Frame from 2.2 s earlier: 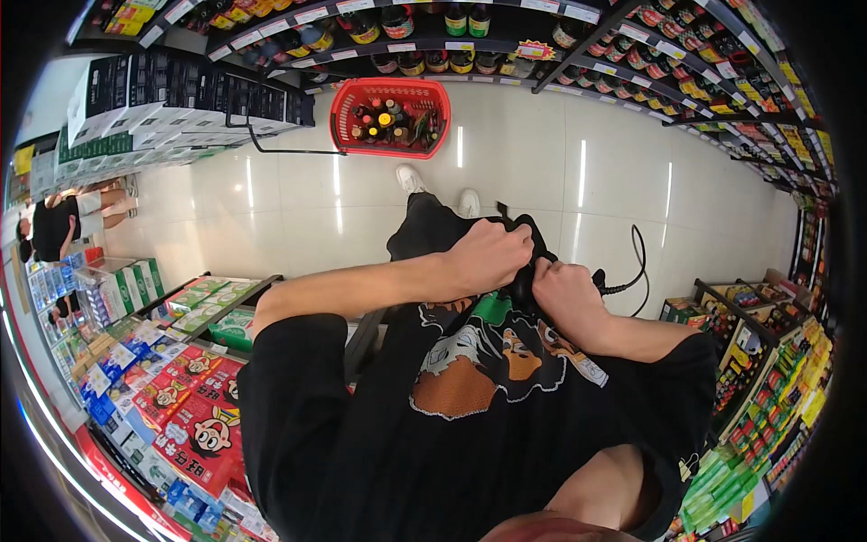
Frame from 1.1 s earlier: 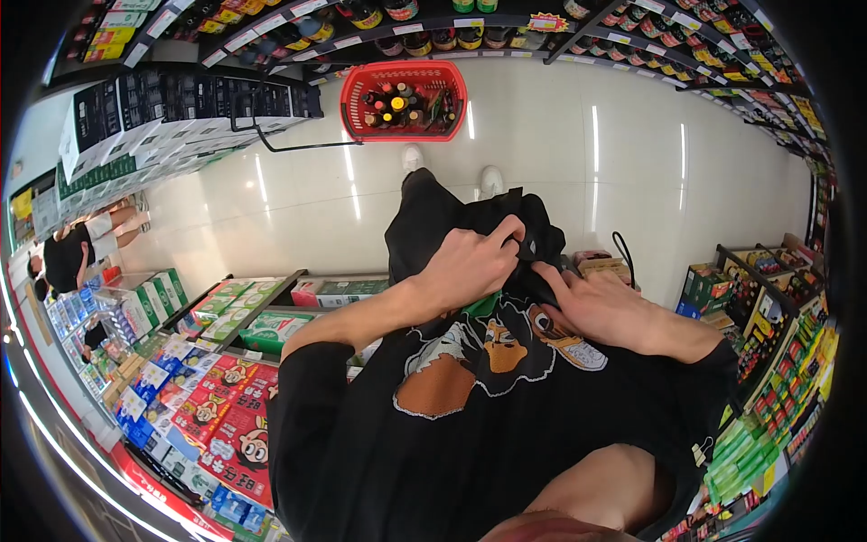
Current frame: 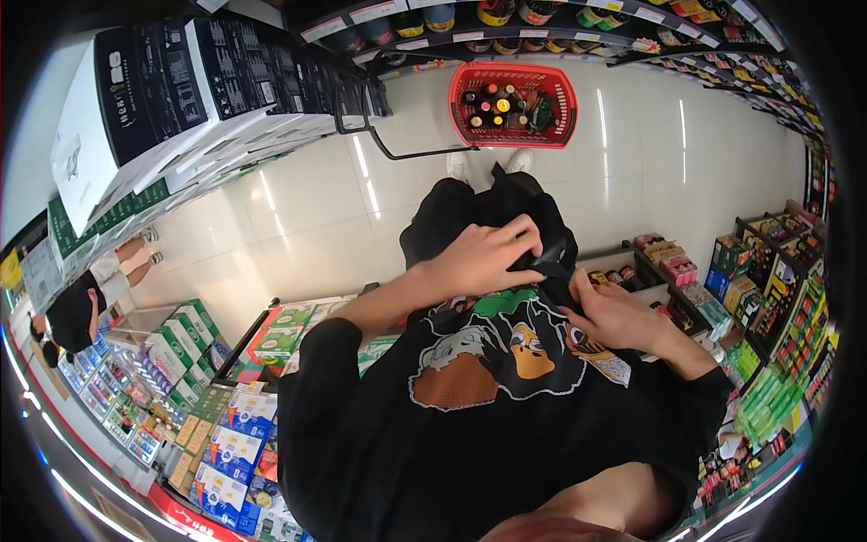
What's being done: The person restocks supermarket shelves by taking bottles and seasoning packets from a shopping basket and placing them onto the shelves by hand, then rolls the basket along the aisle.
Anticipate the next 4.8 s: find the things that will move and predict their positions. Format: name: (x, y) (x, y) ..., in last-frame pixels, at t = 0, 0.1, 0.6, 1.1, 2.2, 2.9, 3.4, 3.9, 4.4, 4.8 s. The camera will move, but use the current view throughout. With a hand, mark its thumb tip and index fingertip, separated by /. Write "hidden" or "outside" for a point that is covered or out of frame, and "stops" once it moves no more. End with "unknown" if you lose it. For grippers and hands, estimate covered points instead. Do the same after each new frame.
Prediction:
red rolling shopping basket: (512, 106) (512, 106) (512, 106) (517, 109) (594, 107) (646, 113) (679, 123) (710, 141) (732, 152) (743, 154)
left hand: (535, 273)/(528, 255) (507, 253)/(514, 242) (355, 112)/(344, 124) (370, 136)/(374, 148) (543, 114)/(530, 103) (652, 107)/(624, 92) (698, 124)/(676, 122) (733, 133)/(729, 135) (760, 170)/(750, 172) (772, 179)/(764, 182)
right hand: (564, 313)/(581, 296) (564, 307)/(581, 295) (490, 212)/(499, 222) (495, 215)/(495, 221) (550, 127)/(526, 132) (643, 113)/(633, 106) (691, 125)/(686, 124) (723, 151)/(720, 151) (747, 179)/(745, 181) (760, 187)/(757, 186)

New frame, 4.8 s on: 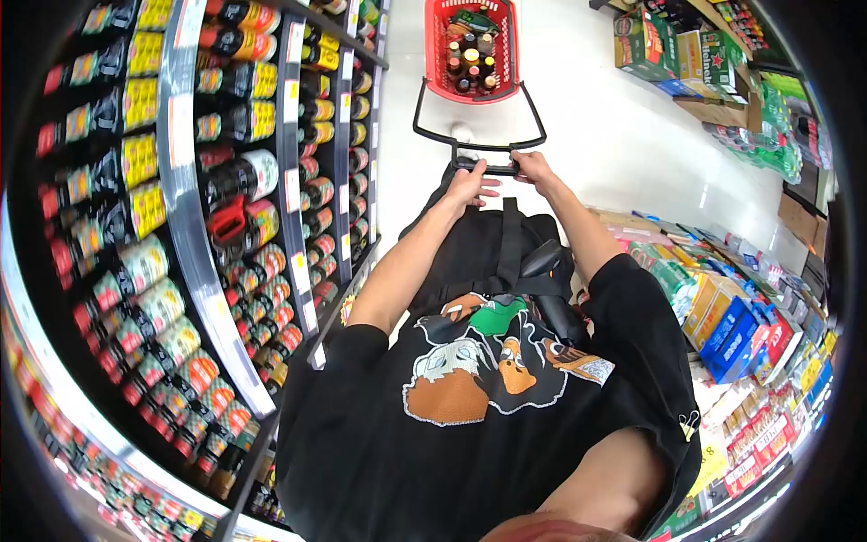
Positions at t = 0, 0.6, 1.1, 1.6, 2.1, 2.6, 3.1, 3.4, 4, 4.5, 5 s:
red rolling shopping basket: (471, 47) outside outside outside stops
left hand: (485, 157)/(494, 173) (461, 30)/(472, 40) outside outside outside outside outside outside outside outside outside
right hand: (510, 151)/(509, 162) (491, 35)/(493, 49) outside outside outside outside outside outside outside outside outside

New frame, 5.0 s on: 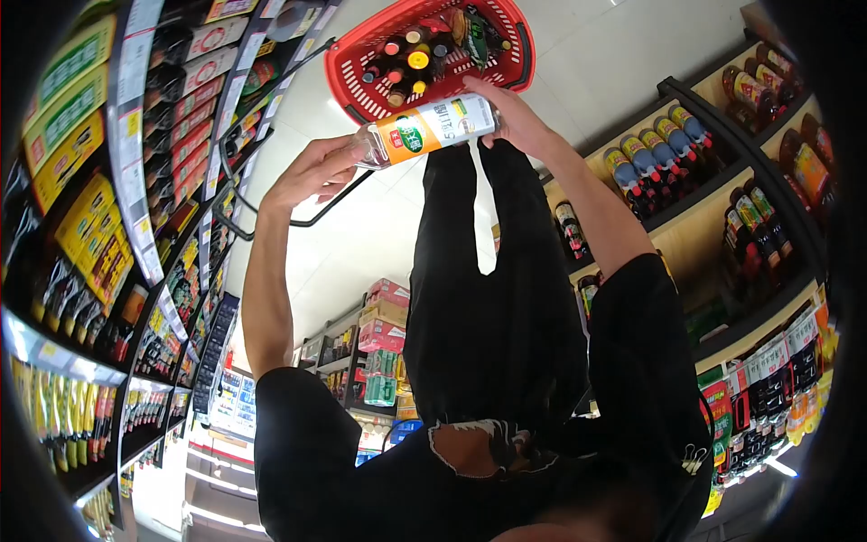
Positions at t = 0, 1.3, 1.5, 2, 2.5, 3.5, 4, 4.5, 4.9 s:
clear vinegar bottle with orange and white label: (425, 131) outside hidden hidden hidden hidden hidden hidden hidden
right hand: (478, 78)/(456, 96) outside/(476, 492) unknown

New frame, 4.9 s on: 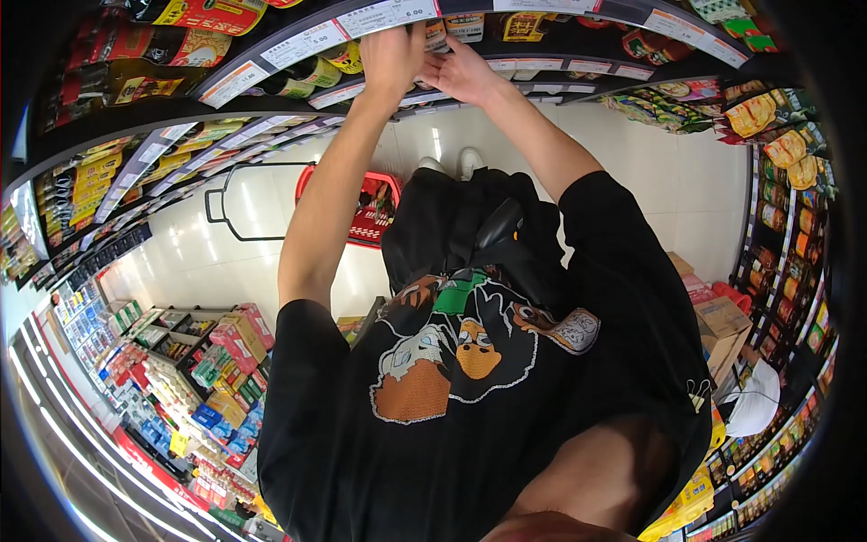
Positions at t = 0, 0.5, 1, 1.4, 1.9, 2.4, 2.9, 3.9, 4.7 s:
clear vinegar bottle with orange and white label: (433, 35) (433, 30) (432, 31) (415, 35) hidden hidden hidden hidden hidden
dark sauce bottle with blue-grey cap: hidden hidden hidden hidden hidden (353, 202) (353, 202) (358, 199) (335, 211)
left hand: (424, 17)/(410, 10) (409, 26)/(407, 15) (412, 21)/(405, 15) (423, 82)/(417, 55) (358, 272)/(356, 258) (333, 293)/(333, 283) (342, 226)/(334, 225) (365, 195)/(368, 200) (339, 222)/(344, 225)
right hand: (450, 32)/(417, 50) (445, 32)/(417, 41) (445, 33)/(414, 43) (463, 89)/(430, 100) (385, 218)/(375, 225) (326, 265)/(321, 270) (325, 246)/(324, 253) (359, 228)/(356, 234) (363, 236)/(361, 242)

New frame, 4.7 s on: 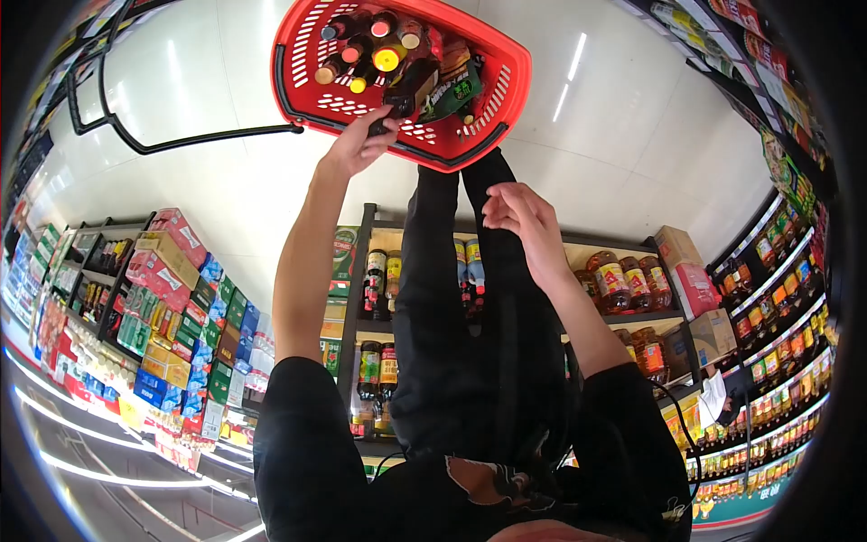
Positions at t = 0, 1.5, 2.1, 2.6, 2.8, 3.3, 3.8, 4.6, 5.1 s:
dark sauce bottle with blue-grey cap: (406, 88) (417, 75) (420, 58) (418, 65) (418, 65) (418, 65) (418, 65) (418, 65) hidden
glass rice vinegar bottle with green checkered label: (410, 34) (410, 34) (410, 34) (410, 34) (410, 34) (411, 29) (402, 48) (397, 398) outside
left hand: (388, 109)/(398, 116) (427, 89)/(427, 109) (426, 70)/(427, 83) (427, 69)/(404, 80) (434, 48)/(391, 47) (413, 32)/(409, 49) (398, 58)/(387, 84) (331, 450)/(313, 409) outside
right hand: (510, 189)/(492, 195) (477, 167)/(465, 169) (502, 166)/(486, 167) (494, 171)/(478, 171) (497, 159)/(479, 161) (499, 144)/(480, 148) (486, 173)/(465, 176) (493, 335)/(479, 318) outside

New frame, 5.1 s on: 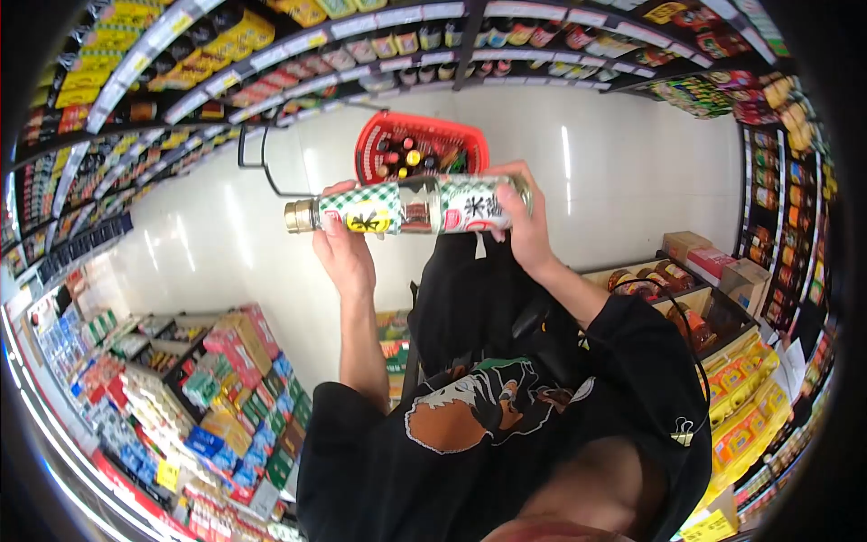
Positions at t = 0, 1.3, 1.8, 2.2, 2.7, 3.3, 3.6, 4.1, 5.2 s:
glass rice vinegar bottle with green checkered label: (413, 206) (709, 62) (748, 37) hidden hidden hidden hidden hidden hidden
right hand: (500, 185)/(489, 180) (726, 133)/(691, 110) (769, 109)/(730, 65) (750, 24)/(728, 8) unknown

